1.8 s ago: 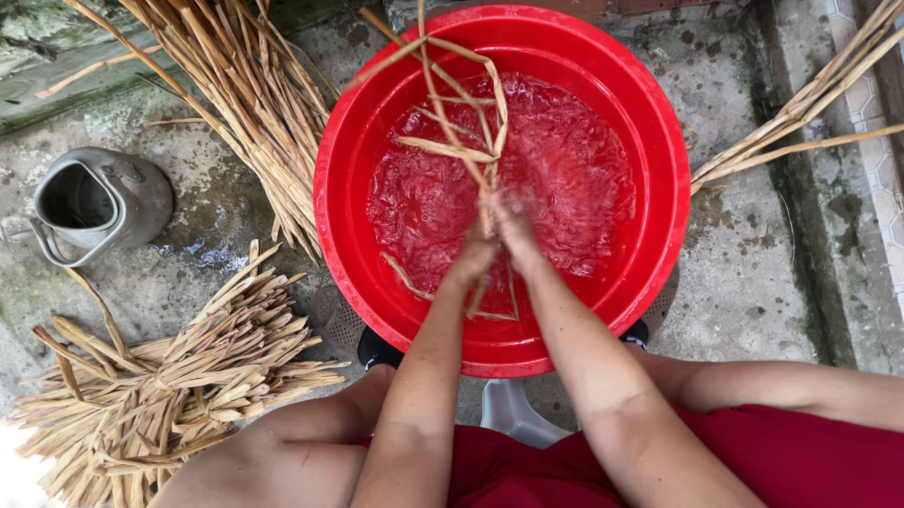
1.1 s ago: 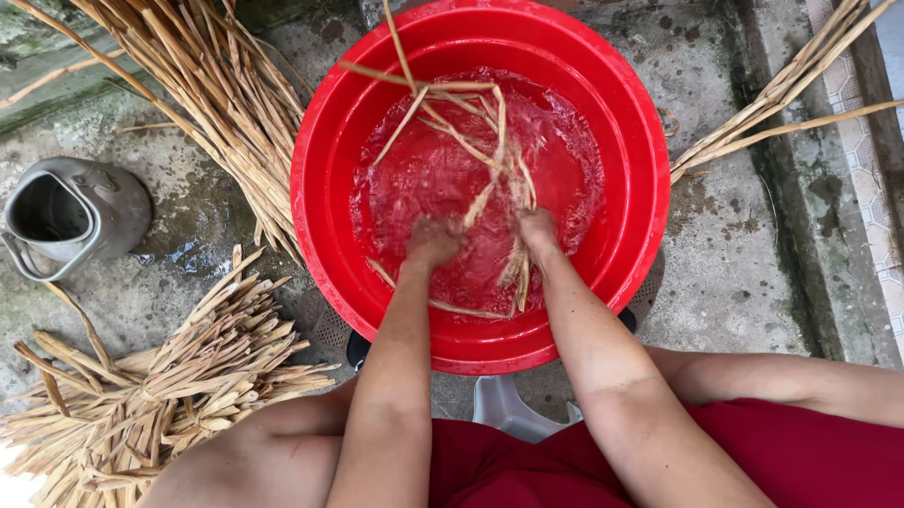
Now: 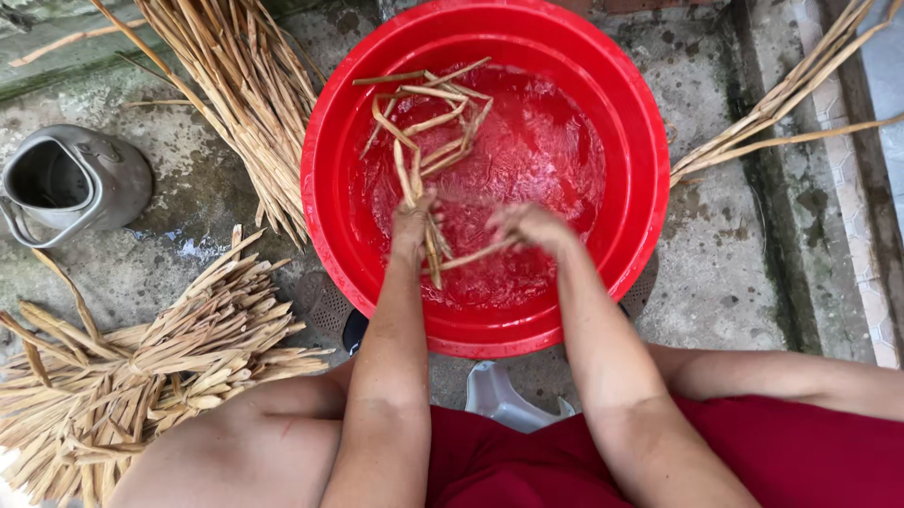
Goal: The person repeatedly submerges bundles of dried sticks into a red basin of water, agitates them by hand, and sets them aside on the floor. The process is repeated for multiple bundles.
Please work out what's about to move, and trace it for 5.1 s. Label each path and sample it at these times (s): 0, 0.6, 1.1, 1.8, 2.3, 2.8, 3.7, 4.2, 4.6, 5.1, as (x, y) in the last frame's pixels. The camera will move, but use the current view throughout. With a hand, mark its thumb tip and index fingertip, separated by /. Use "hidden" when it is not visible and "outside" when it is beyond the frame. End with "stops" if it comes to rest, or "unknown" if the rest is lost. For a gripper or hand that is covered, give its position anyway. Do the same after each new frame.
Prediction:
bundle of dried sticks: (417, 167) (469, 175) (448, 160) (475, 163) (476, 168) (470, 190) (440, 193) (549, 211) (487, 169) (545, 198)
left hand: (433, 192)/(432, 199) (475, 221)/(470, 237) (440, 195)/(464, 210) (482, 204)/(492, 205) (469, 228)/(470, 231) (490, 246)/(489, 247) (447, 205)/(451, 222) (560, 242)/(541, 239) (473, 217)/(480, 207) (528, 262)/(523, 249)
right hand: (501, 218)/(491, 225) (488, 195)/(490, 199) (438, 216)/(444, 192) (497, 199)/(496, 187) (492, 211)/(492, 211) (475, 231)/(480, 225) (478, 204)/(488, 201) (571, 139)/(560, 131) (611, 112)/(549, 103) (587, 102)/(562, 108)

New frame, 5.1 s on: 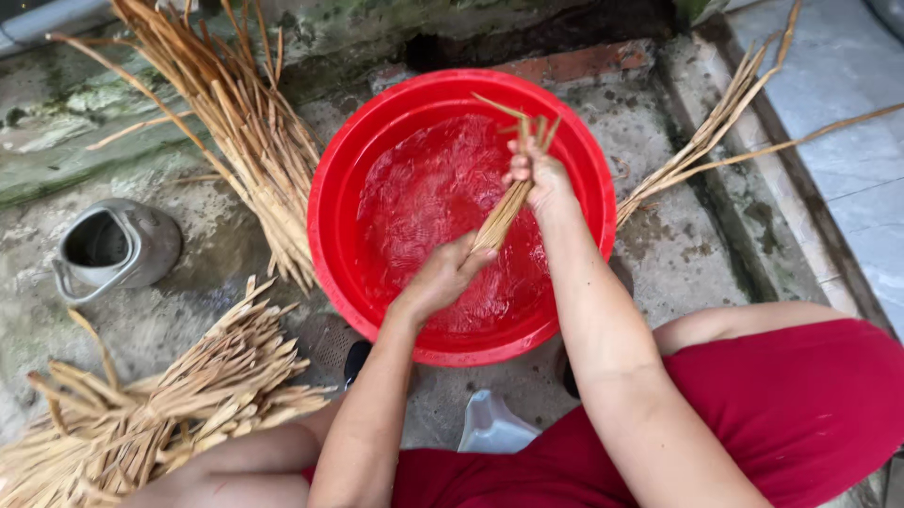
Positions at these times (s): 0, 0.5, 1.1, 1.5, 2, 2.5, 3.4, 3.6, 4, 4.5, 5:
bundle of dried sticks: (506, 212) (462, 163) (423, 145) (426, 195) (434, 219) (441, 220) (456, 205) (440, 213) (470, 190) (835, 135) (718, 154)
left hand: (489, 252)/(487, 248) (446, 200)/(456, 221) (440, 187)/(446, 191) (437, 250)/(412, 246) (449, 263)/(428, 264) (456, 286)/(452, 277) (456, 248)/(447, 259) (440, 233)/(444, 246) (347, 171)/(360, 171) (383, 185)/(390, 187) (374, 211)/(378, 208)
right hand: (535, 140)/(516, 146) (462, 167)/(451, 155) (511, 157)/(488, 158) (482, 217)/(487, 220) (466, 253)/(470, 247) (480, 278)/(476, 267) (454, 273)/(454, 273) (445, 292)/(446, 292) (533, 209)/(533, 211) outside (652, 175)/(654, 181)

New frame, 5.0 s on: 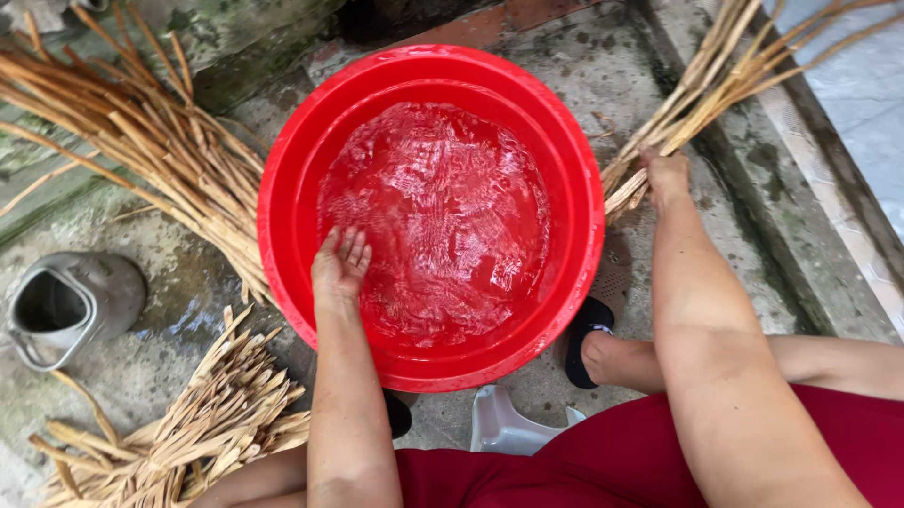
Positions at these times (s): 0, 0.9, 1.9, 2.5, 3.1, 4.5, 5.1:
bundle of dried sticks: hidden hidden (6, 265) (387, 191) (401, 202) (476, 249) (487, 261)
left hand: (334, 230)/(339, 222) (241, 247)/(209, 262) (62, 241)/(54, 230) (420, 265)/(386, 247) (409, 269)/(401, 272) (456, 315)/(450, 296) (471, 322)/(457, 321)
right hand: (639, 139)/(642, 144) (526, 118)/(549, 88) (520, 129)/(554, 83) (491, 201)/(501, 199) (454, 215)/(479, 214) (514, 154)/(492, 163) (482, 190)/(469, 196)

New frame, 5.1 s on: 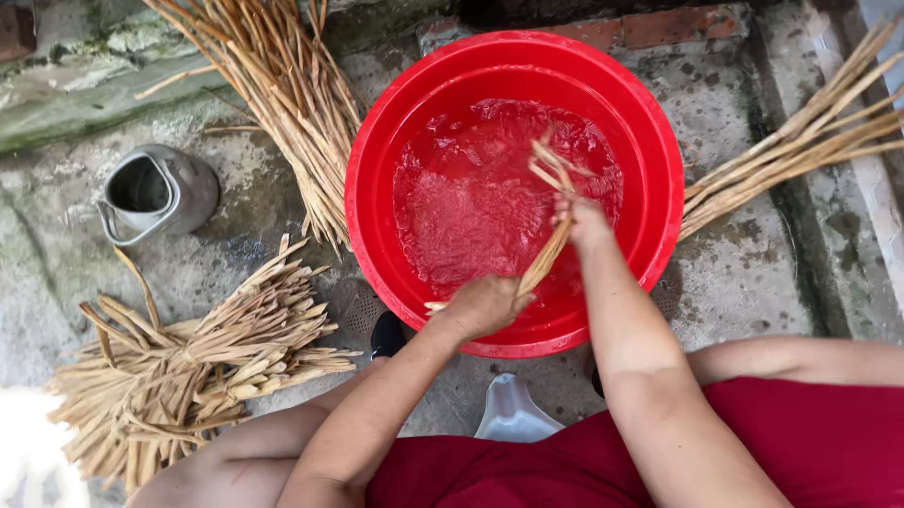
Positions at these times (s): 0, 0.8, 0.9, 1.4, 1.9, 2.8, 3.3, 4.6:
bundle of dried sticks: (551, 247) (455, 177) (454, 172) (485, 181) (500, 191) (440, 179) (457, 180) (498, 197)
left hand: (530, 293)/(512, 292) (463, 229)/(451, 245) (458, 223)/(451, 242) (505, 210)/(513, 216) (515, 229)/(532, 235) (449, 199)/(463, 192) (448, 197)/(477, 202) (523, 247)/(521, 257)
right hand: (559, 183)/(546, 186) (487, 225)/(501, 231) (507, 214)/(525, 229) (513, 207)/(502, 213) (522, 198)/(533, 198) (455, 201)/(455, 197) (465, 216)/(459, 227) (500, 210)/(498, 211)

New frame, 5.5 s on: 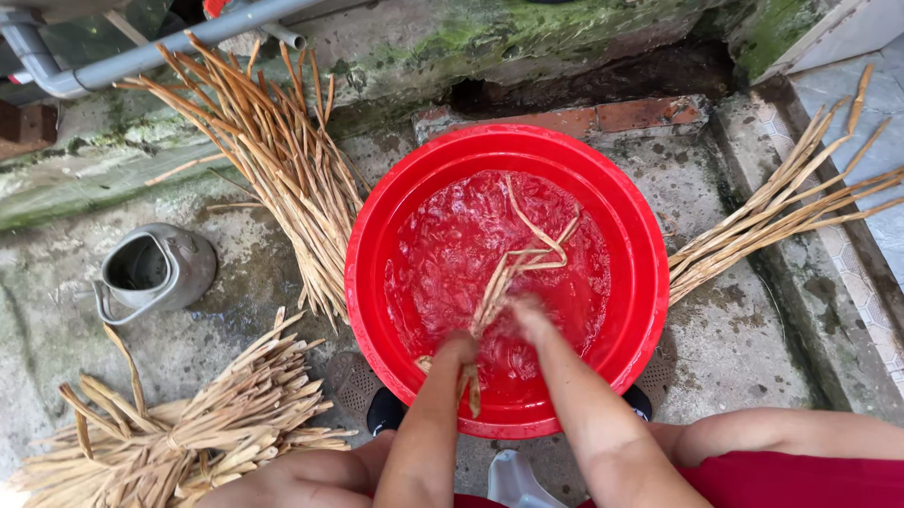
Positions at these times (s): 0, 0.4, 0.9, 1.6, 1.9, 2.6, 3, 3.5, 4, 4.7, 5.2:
bundle of dried sticks: (497, 286) (488, 265) (499, 257) (498, 248) (492, 248) (500, 258) (453, 293) (617, 222) (704, 225) (777, 226) hidden
left hand: (476, 332)/(473, 331) (467, 288)/(472, 288) (487, 303)/(470, 299) (493, 299)/(500, 308) (503, 306)/(504, 306) (491, 307)/(483, 318) (428, 259)/(436, 256) (376, 254)/(400, 254) (404, 259)/(418, 259) (405, 259)/(403, 252) (282, 256)/(273, 256)
right hand: (501, 294)/(503, 296) (478, 296)/(483, 286) (503, 302)/(507, 306) (500, 289)/(498, 288) (514, 273)/(512, 282) (485, 312)/(481, 318) (481, 333)/(491, 336) (723, 266)/(705, 268) unknown

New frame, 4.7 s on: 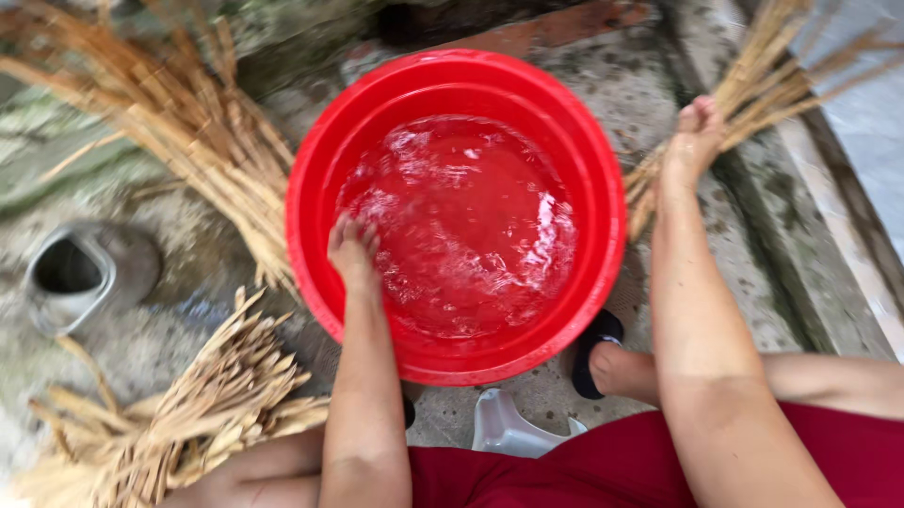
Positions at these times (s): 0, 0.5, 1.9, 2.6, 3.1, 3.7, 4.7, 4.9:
bundle of dried sticks: hidden hidden (95, 257) (319, 140) (415, 186) (384, 202) (449, 193) (481, 213)
left hand: (349, 220)/(347, 213) (214, 237)/(205, 237) (149, 264)/(143, 268) (353, 167)/(342, 161) (437, 237)/(441, 236) (414, 249)/(447, 229) (477, 289)/(474, 286) (508, 309)/(518, 297)
right hand: (689, 96)/(690, 93) (387, 295)/(392, 254) (424, 322)/(433, 313) (470, 242)/(465, 233) (444, 235)/(450, 221) (417, 240)/(415, 230) (445, 220)/(452, 216) (474, 229)/(475, 243)

